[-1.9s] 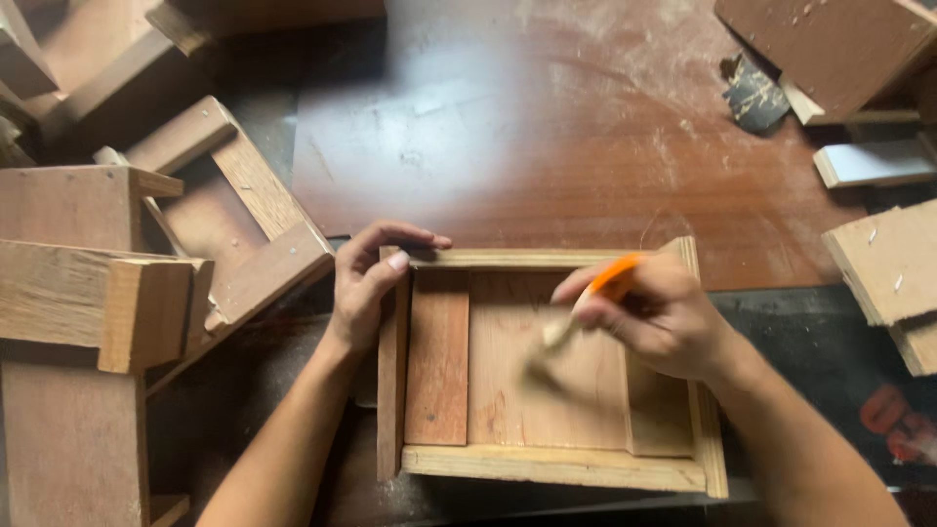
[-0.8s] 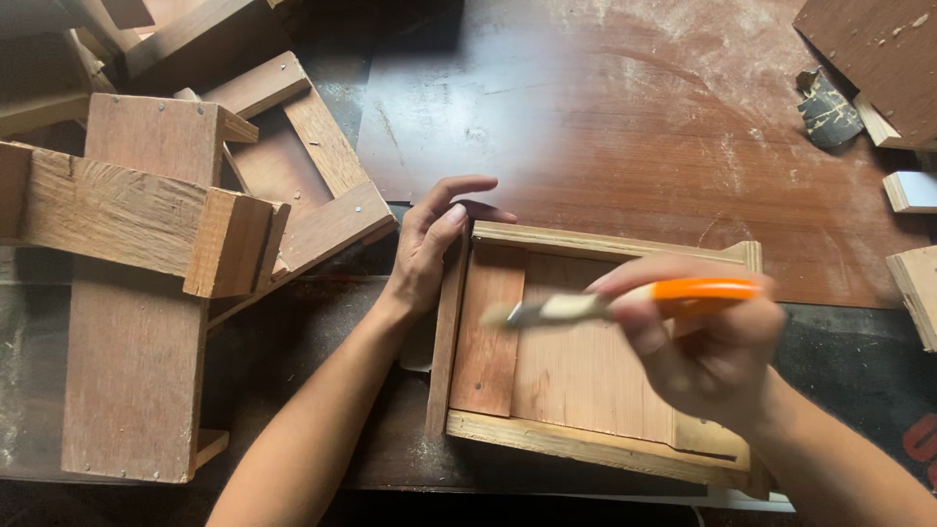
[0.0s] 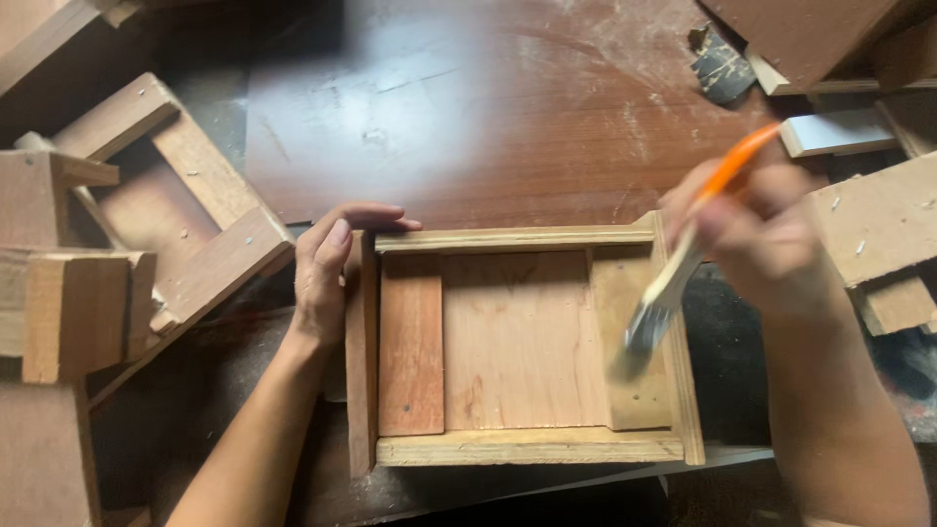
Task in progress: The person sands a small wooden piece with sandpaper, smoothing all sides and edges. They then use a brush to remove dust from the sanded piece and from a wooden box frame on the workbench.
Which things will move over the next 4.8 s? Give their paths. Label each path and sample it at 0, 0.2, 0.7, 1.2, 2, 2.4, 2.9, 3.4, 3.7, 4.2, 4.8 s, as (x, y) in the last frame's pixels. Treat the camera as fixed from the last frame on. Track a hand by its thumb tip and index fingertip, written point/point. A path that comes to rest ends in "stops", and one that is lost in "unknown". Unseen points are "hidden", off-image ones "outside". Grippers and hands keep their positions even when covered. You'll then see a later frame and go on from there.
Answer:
orange-handled paintbrush: (685, 259) (636, 249) (534, 315) (470, 311) (336, 359) (277, 369) (506, 256) (654, 277) (634, 311) (705, 304) (620, 354)
open wooden box frame: (520, 346) (522, 352) (537, 321) (503, 197) (465, 181) stops
small wooden plank with two end blocks: (21, 310) (21, 310) (21, 310) (21, 310) (21, 310) outside (240, 316) (495, 319) (541, 303) stops
left hand: (342, 227)/(395, 213) (356, 244)/(397, 221) (358, 255)/(374, 259) (339, 196)/(335, 228) (172, 378)/(90, 376) (142, 316)/(60, 296) (357, 448)/(328, 445) (479, 470)/(503, 433) (498, 441)/(522, 414) (498, 441)/(506, 413) (502, 439)/(512, 414)
right hand: (705, 215)/(681, 242) (647, 251)/(637, 249) (540, 347)/(521, 307) (469, 325)/(469, 298) (332, 367)/(318, 344) (273, 381)/(250, 353) (509, 229)/(506, 235) (695, 259)/(657, 250) (646, 300)/(621, 294) (706, 324)/(712, 287) (648, 386)/(631, 365)

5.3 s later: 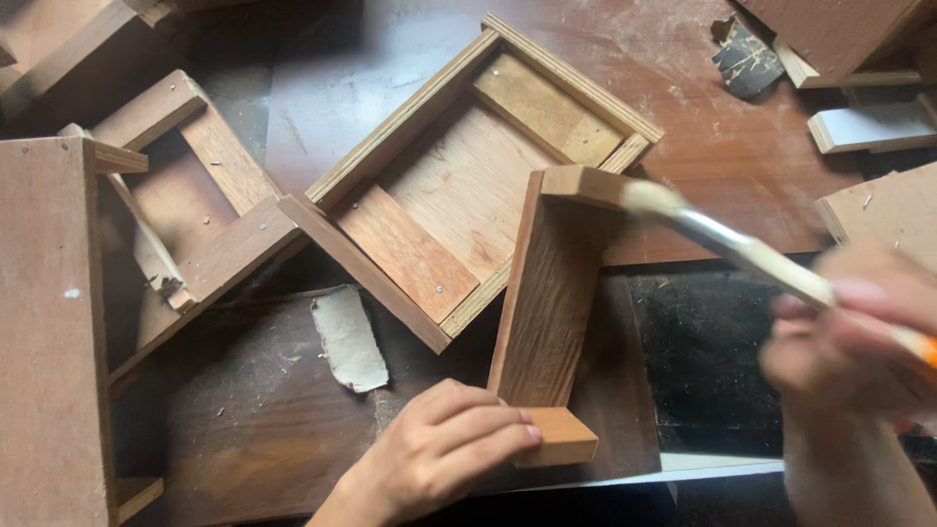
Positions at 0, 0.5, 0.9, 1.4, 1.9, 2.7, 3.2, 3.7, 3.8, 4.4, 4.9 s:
orange-handled paintbrush: (798, 280) (838, 435) (827, 468) (722, 475) (883, 414) (739, 383) (717, 414) (810, 399) (731, 443) (791, 426) (702, 427)
small wooden plank with two end blocks: (553, 312) (668, 333) (682, 347) (676, 348) (658, 343) (621, 347) (628, 346) (639, 344) (641, 347) (667, 358) (651, 367)
left hand: (514, 451)/(535, 426) (594, 487)/(640, 454) (628, 449)/(580, 345) (618, 450)/(587, 354) (610, 455)/(573, 350) (584, 433)/(522, 322) (590, 428)/(538, 330) (597, 437)/(538, 331) (597, 437)/(540, 331) (601, 476)/(598, 375) (594, 484)/(594, 443)
right hand: (781, 305)/(783, 278) (874, 434)/(843, 410) (855, 491)/(833, 457) (744, 474)/(732, 456) (879, 449)/(876, 427) (739, 405)/(743, 393) (727, 451)/(728, 428) (825, 411)/(825, 388) (743, 472)/(744, 441) (812, 445)/(805, 420) (722, 456)/(722, 431)

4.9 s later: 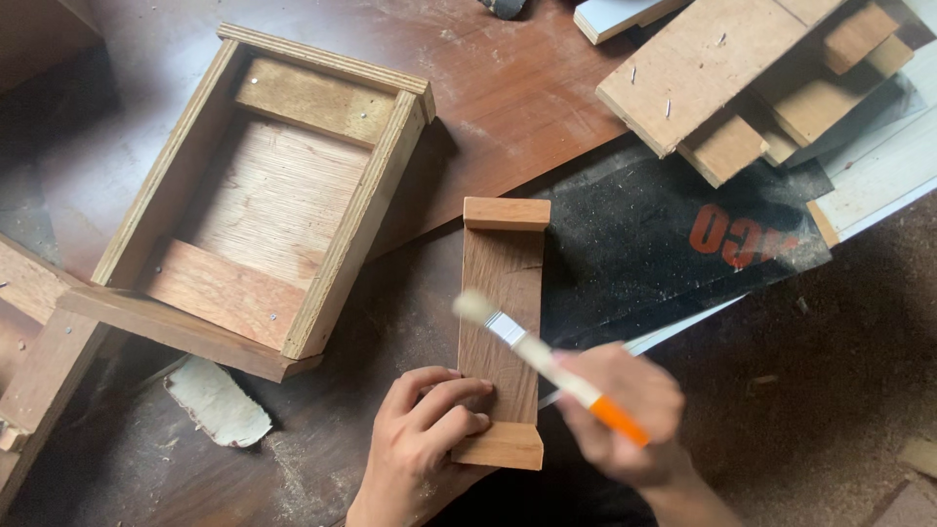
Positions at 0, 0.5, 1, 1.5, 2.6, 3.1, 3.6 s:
orange-handled paintbrush: (550, 367) (648, 316) (601, 314) (674, 290) (605, 367) (686, 301) (568, 416)
small wooden plank with two end blocks: (501, 329) (504, 332) (500, 333) (503, 333) (484, 332) (493, 340) (427, 323)
left hand: (499, 459)/(479, 422) (499, 466)/(473, 429) (498, 468)/(474, 427) (501, 469)/(473, 432) (484, 465)/(464, 436) (476, 477)/(447, 450) (328, 440)/(362, 384)
right hand: (572, 387)/(568, 363) (672, 334)/(669, 306) (620, 334)/(614, 329) (694, 312)/(691, 287) (634, 344)/(604, 346) (712, 330)/(702, 305) (622, 399)/(584, 389)

